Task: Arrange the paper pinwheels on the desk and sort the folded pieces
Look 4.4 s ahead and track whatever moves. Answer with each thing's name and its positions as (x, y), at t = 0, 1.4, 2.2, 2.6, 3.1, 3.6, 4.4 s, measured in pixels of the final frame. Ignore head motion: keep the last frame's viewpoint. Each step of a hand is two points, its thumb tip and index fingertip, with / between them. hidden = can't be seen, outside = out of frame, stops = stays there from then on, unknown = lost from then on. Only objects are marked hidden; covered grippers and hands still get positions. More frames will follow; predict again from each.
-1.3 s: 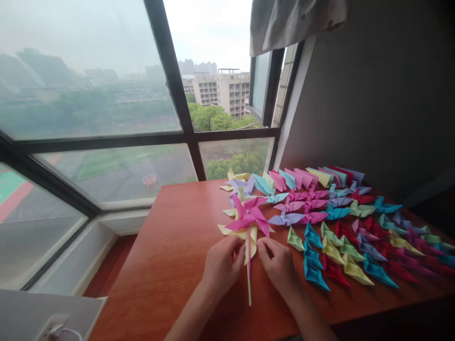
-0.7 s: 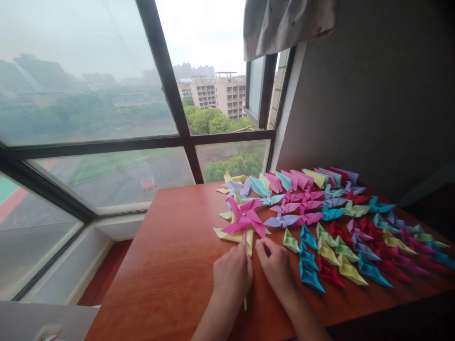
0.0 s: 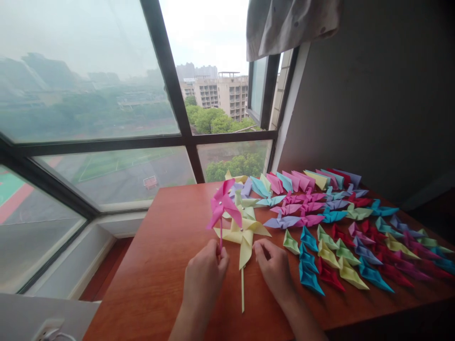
pink paper pinwheel: (223, 203) (169, 194) stops
yellow paper pinwheel: (242, 232) (242, 232) (240, 232) (226, 236) (191, 182) (192, 188) (191, 189)
left hand: (220, 250)/(218, 258) (176, 217)/(172, 219) (225, 282)/(226, 284) (192, 284)/(196, 292) (177, 219)/(176, 223) (196, 215)/(196, 217) (235, 243)/(235, 244)

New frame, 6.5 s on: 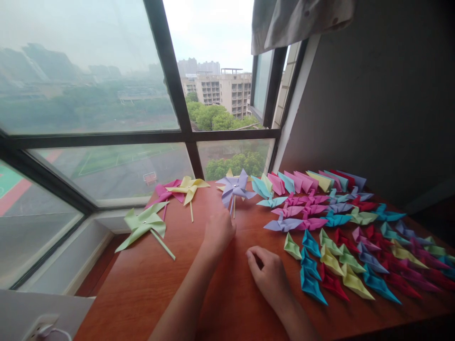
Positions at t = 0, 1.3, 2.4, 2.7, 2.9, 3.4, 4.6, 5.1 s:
lavender paper pinwheel: (235, 187) (149, 247) stops
yellow paper pinwheel: (230, 176) (210, 186) (219, 183) stops
bunch of colorful folded paper boats: (335, 263) (335, 263) (335, 263) (335, 263) (335, 263) (335, 263) (324, 260) (325, 263)
left hand: (229, 220)/(228, 222) (184, 297)/(185, 305) (233, 290)/(235, 298) (246, 288)/(249, 289) (261, 291)/(263, 269) (287, 310)/(284, 260) (317, 308)/(310, 252) unknown
right hand: (251, 253)/(246, 259) (225, 209)/(226, 207) (255, 298)/(245, 299) (302, 321)/(291, 307) (338, 320)/(326, 299) (370, 287)/(369, 262) (323, 258)/(319, 242) (347, 262)/(344, 243)

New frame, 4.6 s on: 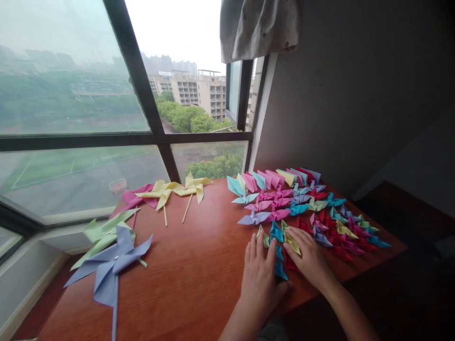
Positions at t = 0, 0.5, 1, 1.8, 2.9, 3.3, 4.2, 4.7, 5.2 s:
bunch of colorful folded paper boats: (288, 245) (288, 248) (287, 249) (286, 248) (284, 250) (281, 252) (274, 262) (267, 263) (236, 253)
small light green paper boat: (263, 236) (263, 236) (263, 235) (264, 234) (265, 234) hidden hidden (234, 238) (234, 238)
teal paper boat: (277, 231) (275, 231) (273, 231) (272, 231) (272, 231) (270, 232) (255, 234) stops
right hand: (287, 244)/(285, 231) (304, 244)/(303, 229) (302, 246)/(299, 232) (310, 247)/(305, 235) (288, 238)/(284, 236) (288, 240)/(285, 242) (280, 247)/(277, 244) (273, 247)/(271, 246) (239, 234)/(239, 233)

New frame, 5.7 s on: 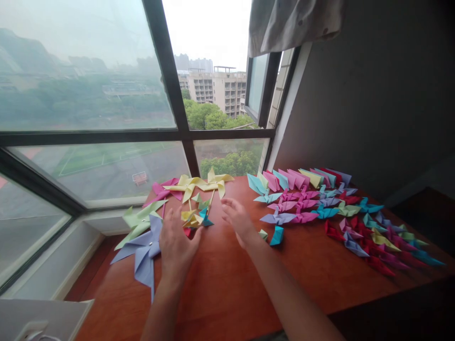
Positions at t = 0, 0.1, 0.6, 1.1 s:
teal paper boat: hidden (272, 274) (272, 274) (275, 264)
left hand: (199, 225)/(184, 206) (203, 229)/(192, 211) (265, 274)/(259, 237) (269, 271)/(273, 242)
right hand: (222, 205)/(222, 201) (235, 210)/(234, 205) (296, 241)/(295, 232) (274, 241)/(272, 227)

